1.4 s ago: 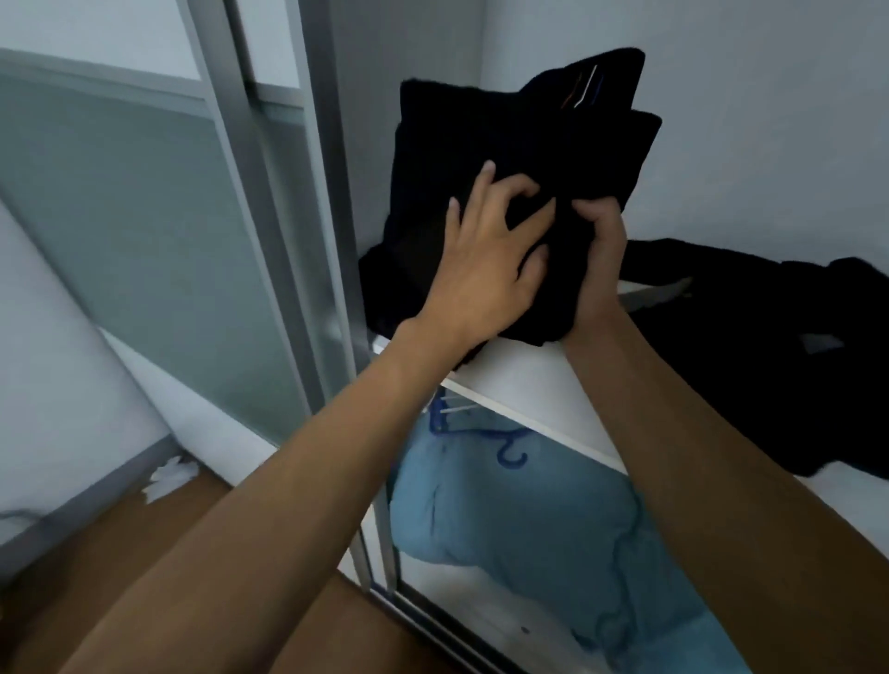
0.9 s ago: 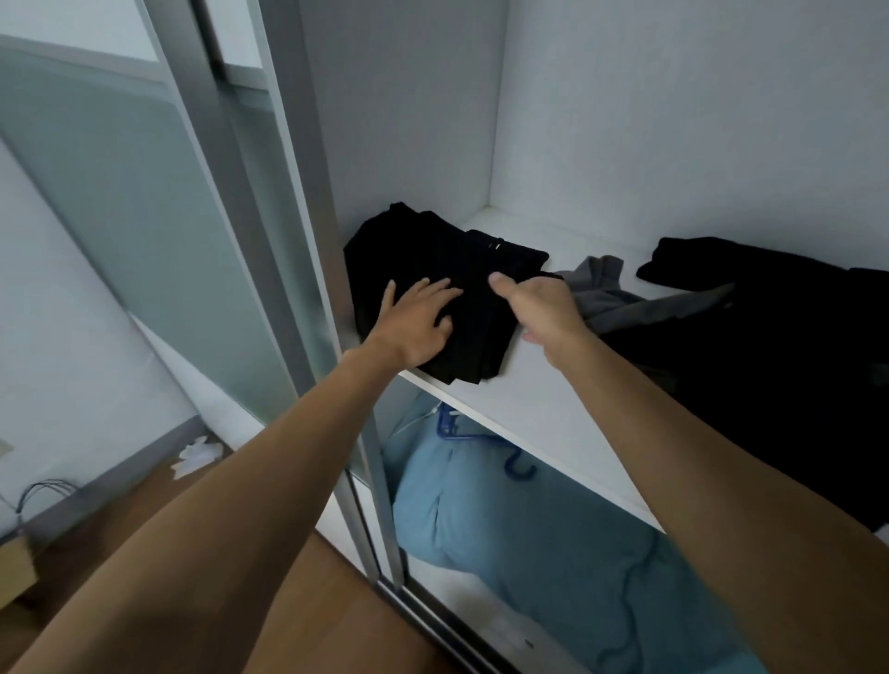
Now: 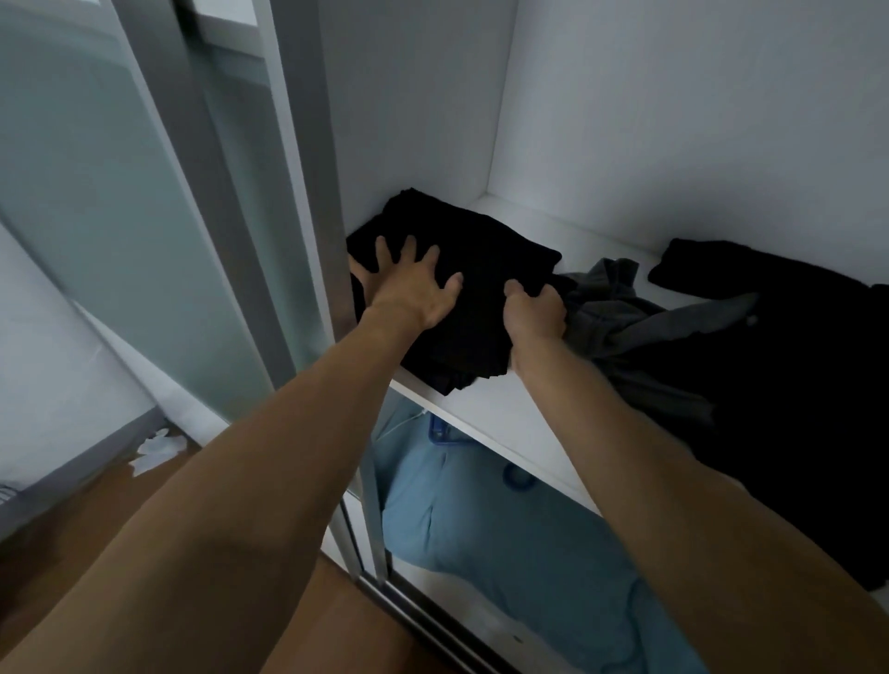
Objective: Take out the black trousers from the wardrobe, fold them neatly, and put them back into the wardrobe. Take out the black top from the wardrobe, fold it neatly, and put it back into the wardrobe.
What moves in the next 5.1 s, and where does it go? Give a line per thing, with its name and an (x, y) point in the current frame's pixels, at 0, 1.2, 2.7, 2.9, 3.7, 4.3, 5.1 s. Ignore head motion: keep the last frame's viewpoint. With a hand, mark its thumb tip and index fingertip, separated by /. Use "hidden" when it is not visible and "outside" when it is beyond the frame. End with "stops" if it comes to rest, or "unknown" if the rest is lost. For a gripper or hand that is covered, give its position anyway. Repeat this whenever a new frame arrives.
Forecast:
black long-sleeved top: (792, 361) (824, 396) (809, 418) (771, 415) (844, 431) (737, 313) (579, 462)
left hand: (457, 274)/(433, 245) (679, 398)/(685, 360) (749, 532)/(766, 566) (703, 473)/(723, 486) (822, 420)/(837, 424) outside/(888, 135) (510, 603)/(500, 620)
right hand: (512, 284)/(522, 286) (807, 490)/(846, 463) outside/(857, 397) outside/(882, 361) (819, 513)/(782, 495) outside (630, 551)/(650, 571)

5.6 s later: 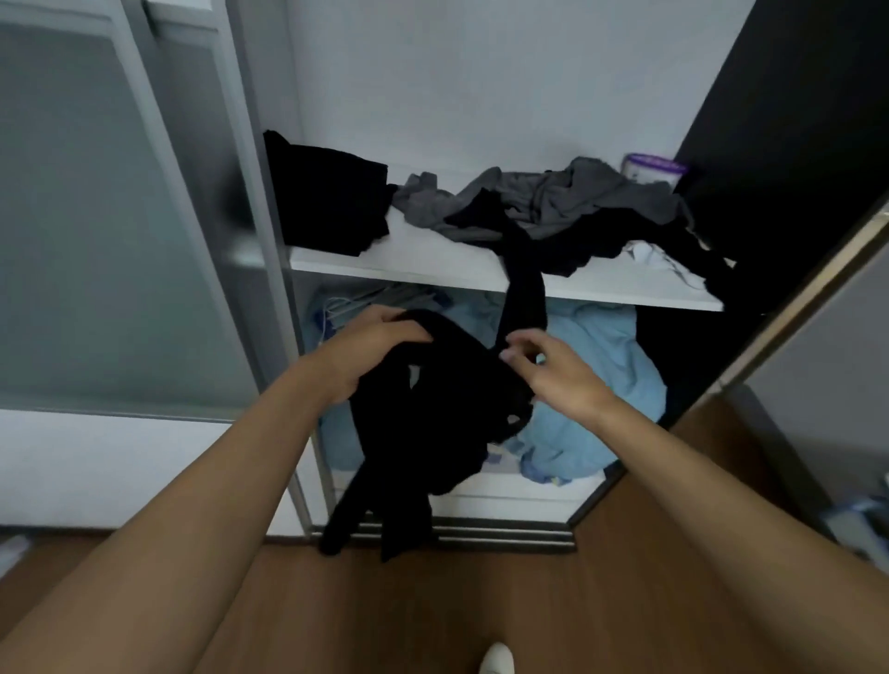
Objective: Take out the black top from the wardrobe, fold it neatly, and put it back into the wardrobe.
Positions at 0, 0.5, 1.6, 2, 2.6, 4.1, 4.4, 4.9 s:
black long-sleeved top: (444, 403) (440, 414) (501, 437) (455, 440) (487, 525) (579, 482) (553, 462) (535, 477)
left hand: (436, 337)/(443, 343) (459, 288)/(424, 317) (480, 309)/(498, 320) (401, 326)/(422, 339) (460, 350)/(473, 352) (520, 398)/(521, 400) (479, 385)/(481, 395) (487, 377)/(476, 398)
right hand: (502, 351)/(500, 352) (480, 390)/(483, 406) (554, 372)/(569, 402) (562, 488)/(567, 476) (505, 470)/(545, 487) (578, 329)/(571, 330) (608, 343)/(607, 328) (594, 347)/(587, 339)

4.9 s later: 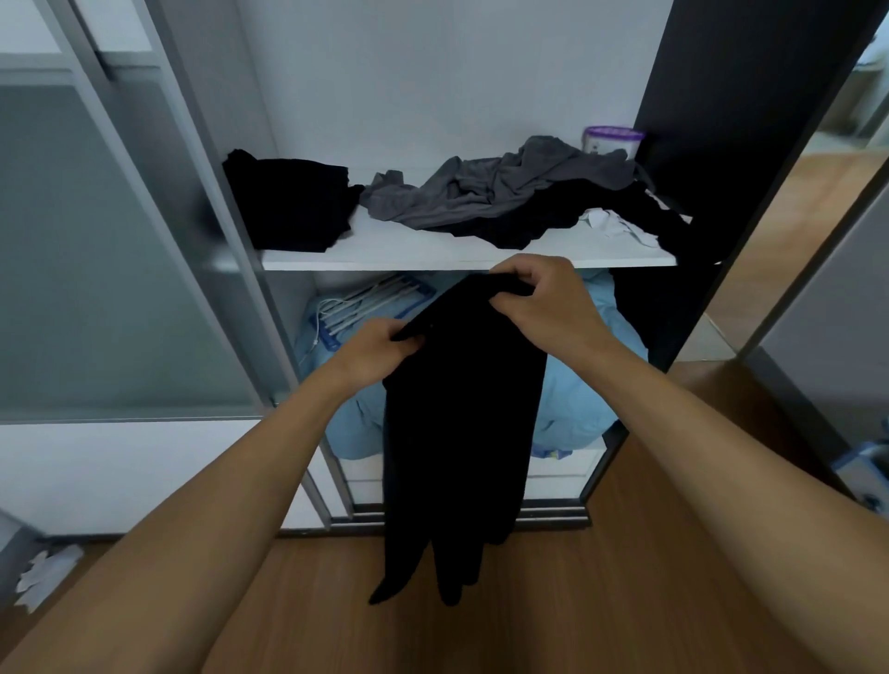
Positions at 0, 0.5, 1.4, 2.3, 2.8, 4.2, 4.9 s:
black long-sleeved top: (461, 417) (439, 441) (460, 476) (479, 504) (484, 496) (465, 519) (490, 525)
left hand: (422, 338)/(412, 357) (397, 313)/(394, 327) (387, 409)/(372, 423) (463, 386)/(476, 425) (479, 385)/(477, 427) (455, 450)/(446, 438) (458, 479)/(460, 475)
right hand: (494, 295)/(481, 287) (473, 366)/(488, 388) (554, 363)/(559, 372) (486, 426)/(476, 418) (501, 413)/(501, 412) (481, 440)/(478, 425) (464, 426)/(460, 431)

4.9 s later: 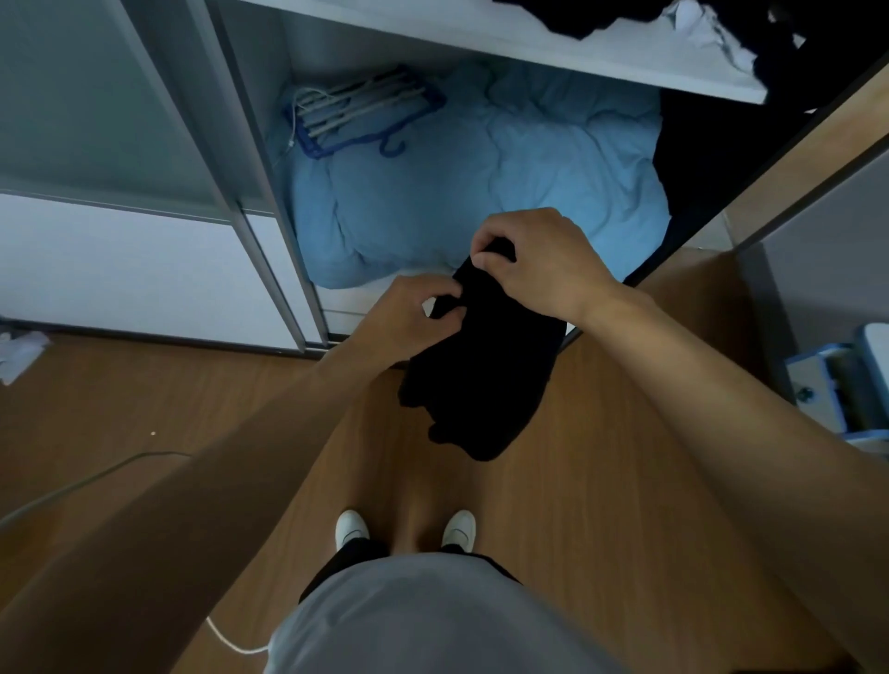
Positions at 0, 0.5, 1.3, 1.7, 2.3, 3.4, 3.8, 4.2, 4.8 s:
black long-sleeved top: (486, 361) (453, 368) (406, 374) (401, 365) (456, 408) (453, 412) (436, 422) (464, 418) (477, 404)
left hand: (458, 311)/(459, 308) (415, 359)/(409, 361) (309, 321)/(334, 315) (321, 324)/(332, 340) (351, 356)/(355, 373) (324, 342)/(349, 341) (324, 310)/(328, 329) (371, 314)/(394, 316) (415, 339)/(450, 352)
right hand: (478, 250)/(472, 255) (442, 276)/(441, 283) (466, 323)/(432, 324) (478, 324)/(459, 331) (470, 343)/(464, 347) (531, 357)/(514, 365) (431, 395)/(456, 401) (450, 372)/(444, 390) (444, 333)/(427, 323)

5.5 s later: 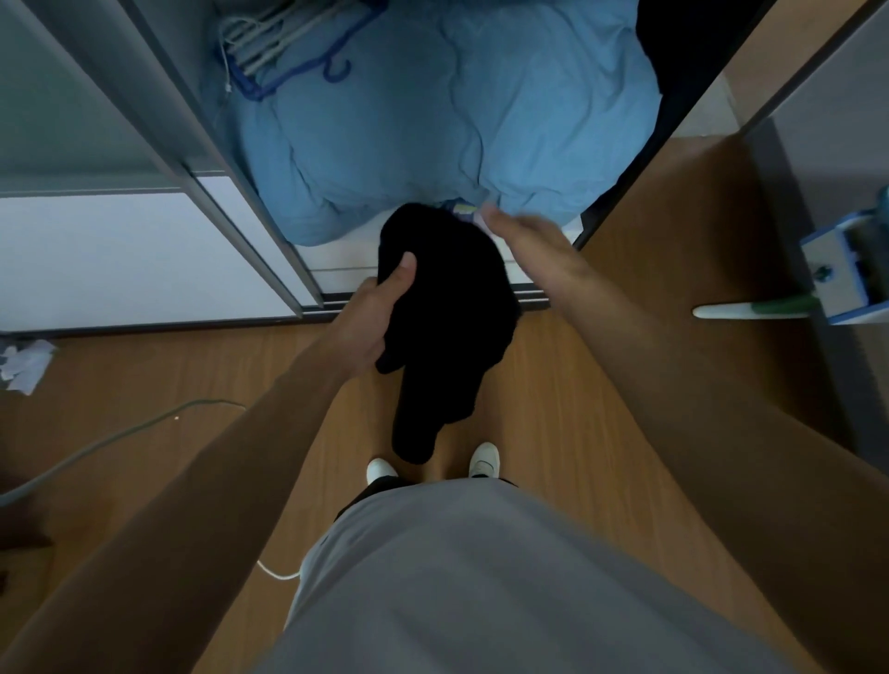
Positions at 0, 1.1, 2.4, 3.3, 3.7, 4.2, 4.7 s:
black long-sleeved top: (447, 313) (437, 317) (459, 294) (441, 313) (430, 301) (429, 297) (419, 276)
left hand: (418, 256)/(437, 276) (382, 195)/(392, 229) (416, 249)/(417, 246) (360, 241)/(358, 253) (335, 243)/(336, 212) (352, 277)/(361, 223) (312, 236)/(317, 214)
right hand: (480, 201)/(488, 220) (481, 262)/(478, 273) (486, 218)/(478, 225) (502, 256)/(518, 261) (492, 246)/(490, 235) (524, 275)/(517, 284) (520, 239)/(497, 230)

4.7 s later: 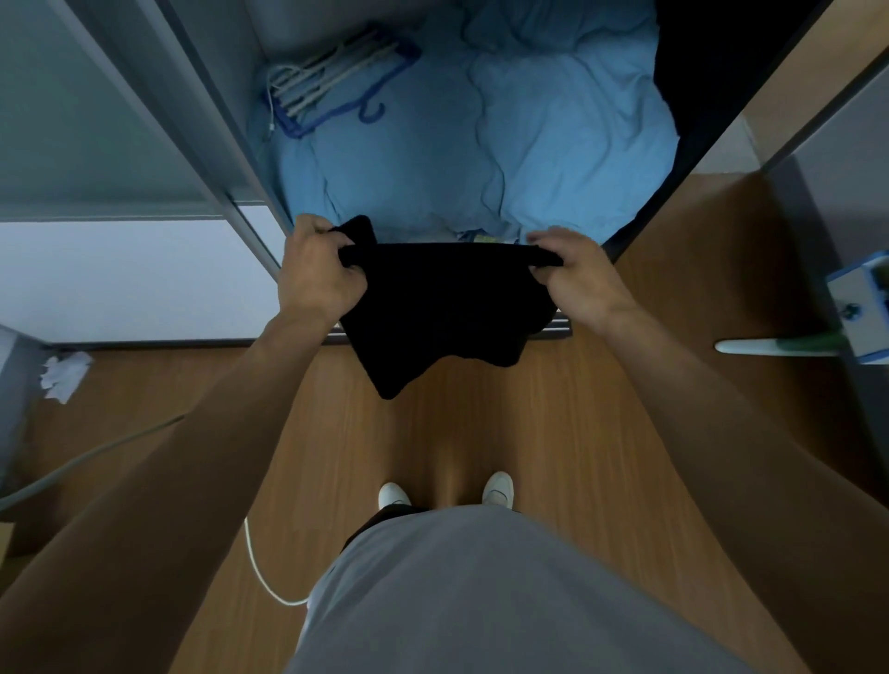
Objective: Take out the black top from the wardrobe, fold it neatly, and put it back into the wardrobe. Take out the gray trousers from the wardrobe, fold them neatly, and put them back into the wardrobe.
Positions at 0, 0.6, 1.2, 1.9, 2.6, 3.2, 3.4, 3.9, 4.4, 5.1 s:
black long-sleeved top: (442, 303) (457, 300) (446, 324) (430, 363) (406, 352) (347, 239) (316, 89) outside outside outside
left hand: (344, 264)/(350, 243) (355, 248)/(376, 231) (351, 239)/(368, 244) (372, 297)/(385, 310) (342, 342)/(336, 269) (238, 206)/(246, 187) (201, 87)/(174, 40) outside outside outside
right hand: (539, 271)/(517, 262) (540, 249)/(529, 240) (525, 256)/(494, 265) (517, 298)/(481, 305) (484, 298)/(472, 297) (458, 213)/(435, 202) (453, 46)/(437, 18) outside outside outside

